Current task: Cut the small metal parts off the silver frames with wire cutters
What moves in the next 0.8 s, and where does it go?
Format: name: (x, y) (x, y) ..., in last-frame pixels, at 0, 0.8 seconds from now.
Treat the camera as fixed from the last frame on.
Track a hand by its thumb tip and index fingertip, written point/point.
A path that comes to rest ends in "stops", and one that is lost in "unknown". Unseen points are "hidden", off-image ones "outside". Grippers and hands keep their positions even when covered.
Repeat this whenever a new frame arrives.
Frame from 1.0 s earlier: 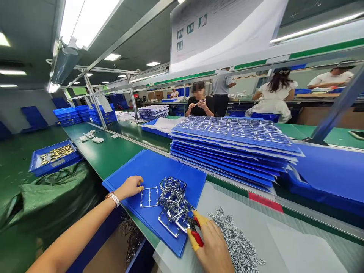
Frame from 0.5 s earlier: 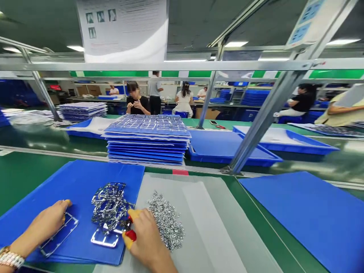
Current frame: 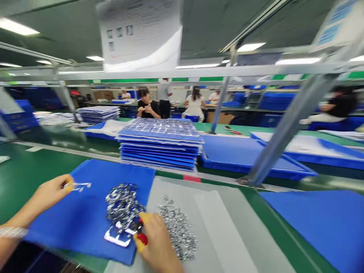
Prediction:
red-handled wire cutters: (140, 231) (147, 224)
bunch of empty silver frames: (122, 212) (128, 207)
left hand: (74, 184)/(71, 187) (117, 242)/(134, 200)
right hand: (139, 237)/(138, 216) (143, 225)/(144, 211)

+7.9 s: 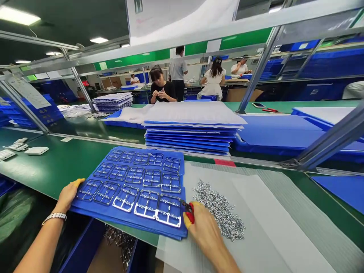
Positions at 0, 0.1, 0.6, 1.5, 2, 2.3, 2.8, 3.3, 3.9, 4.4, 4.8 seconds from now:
red-handled wire cutters: (189, 211) (197, 212) (231, 256) (296, 272) (260, 246) (242, 233) (217, 215) (207, 202) stops
blue sheet of silver frames: (136, 184) (137, 185) (143, 181) stops
silver frame with small parts: (169, 211) (169, 211) (169, 211) (171, 213) (176, 210) (194, 186) (206, 196) (201, 196) stops
left hand: (80, 180)/(85, 180) (80, 181)/(83, 179) (180, 240)/(183, 202) (176, 225)/(183, 205) (184, 219)/(196, 202) (204, 194)/(200, 169) (197, 182)/(205, 175) (192, 177)/(206, 177) (192, 178)/(205, 177) stops
right hand: (192, 213)/(190, 208) (197, 215)/(197, 207) (225, 262)/(219, 231) outside/(278, 240) unknown

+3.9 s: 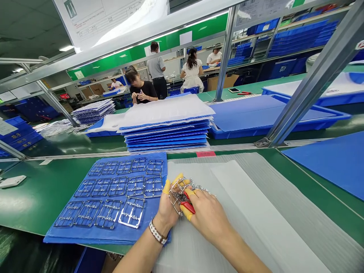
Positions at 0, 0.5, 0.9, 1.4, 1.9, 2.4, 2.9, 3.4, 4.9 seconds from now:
red-handled wire cutters: (187, 202) (188, 203) (186, 203) (195, 197) (202, 203) (198, 206) (192, 212) (190, 212) (189, 222)
left hand: (169, 179)/(182, 175) (170, 181)/(182, 176) (170, 181)/(181, 177) (172, 181)/(188, 181) (170, 180)/(187, 180) (169, 181)/(186, 180) (165, 180)/(180, 177) stops
right hand: (187, 204)/(187, 194) (187, 206)/(188, 203) (190, 206)/(188, 198) (196, 198)/(196, 193) (202, 202)/(203, 199) (208, 208)/(203, 203) (195, 212)/(192, 202) (198, 213)/(191, 199) (189, 218)/(181, 206)

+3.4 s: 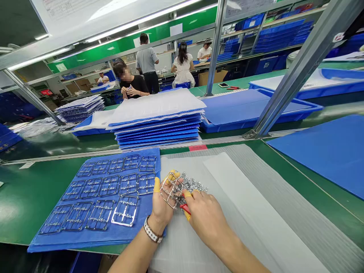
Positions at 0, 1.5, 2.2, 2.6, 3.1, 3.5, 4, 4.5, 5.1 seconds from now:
red-handled wire cutters: (184, 205) (183, 215) (183, 195) (182, 195) (188, 189) (190, 190) (192, 197) (189, 196) (183, 202)
left hand: (158, 176)/(173, 171) (162, 175)/(175, 170) (167, 178)/(177, 172) (167, 179)/(177, 172) (167, 178)/(182, 176) (166, 178)/(181, 175) (162, 178)/(178, 174) (163, 179)/(178, 174) (159, 177)/(174, 172)
right hand: (191, 206)/(184, 192) (183, 211)/(175, 200) (182, 196)/(186, 195) (188, 196)/(186, 195) (189, 189)/(192, 185) (192, 191)/(195, 188) (195, 197)/(198, 196) (192, 197)/(195, 196) (186, 203)/(186, 197)

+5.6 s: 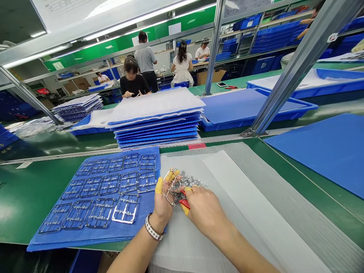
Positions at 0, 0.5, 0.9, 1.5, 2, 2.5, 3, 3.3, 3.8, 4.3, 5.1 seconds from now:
red-handled wire cutters: (183, 199) (209, 199) (203, 199) (210, 203) (205, 197) (190, 190) (191, 190) (190, 191) (197, 186) (195, 185) (197, 194)
silver frame with small parts: (172, 187) (166, 207) (151, 213) (150, 208) stops
silver frame with small parts: (147, 181) (147, 181) (147, 181) (147, 176) (179, 185) (181, 186) (181, 186) (181, 187) (182, 188) (182, 187) (177, 185)
left hand: (162, 176)/(173, 171) (181, 210)/(179, 182) (156, 201)/(155, 178) (153, 186)/(148, 159) (166, 169)/(180, 163) (174, 172)/(185, 165) (175, 173)/(184, 165) (178, 175)/(184, 166) (174, 174)/(186, 172) (174, 174)/(186, 170) (166, 172)/(180, 166)
right hand: (186, 200)/(187, 197) (206, 201)/(204, 191) (200, 201)/(198, 193) (208, 208)/(201, 189) (203, 197)/(198, 185) (191, 191)/(189, 186) (191, 191)/(190, 187) (193, 191)/(191, 184) (201, 186)/(199, 181) (198, 185)/(198, 180) (200, 194)/(201, 191)

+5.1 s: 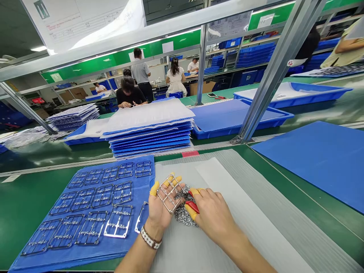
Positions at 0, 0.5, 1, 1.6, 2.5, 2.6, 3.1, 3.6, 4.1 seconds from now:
red-handled wire cutters: (190, 202) (187, 200) (182, 206) (191, 194) (168, 227) (173, 225) (179, 201) (181, 201) (185, 195)
right hand: (192, 202)/(193, 199) (191, 200)/(192, 198) (184, 206)/(185, 203) (182, 194)/(183, 190) (175, 217)/(167, 221) (174, 220)/(167, 211) (177, 203)/(177, 198) (180, 203)/(178, 192) (187, 195)/(189, 192)

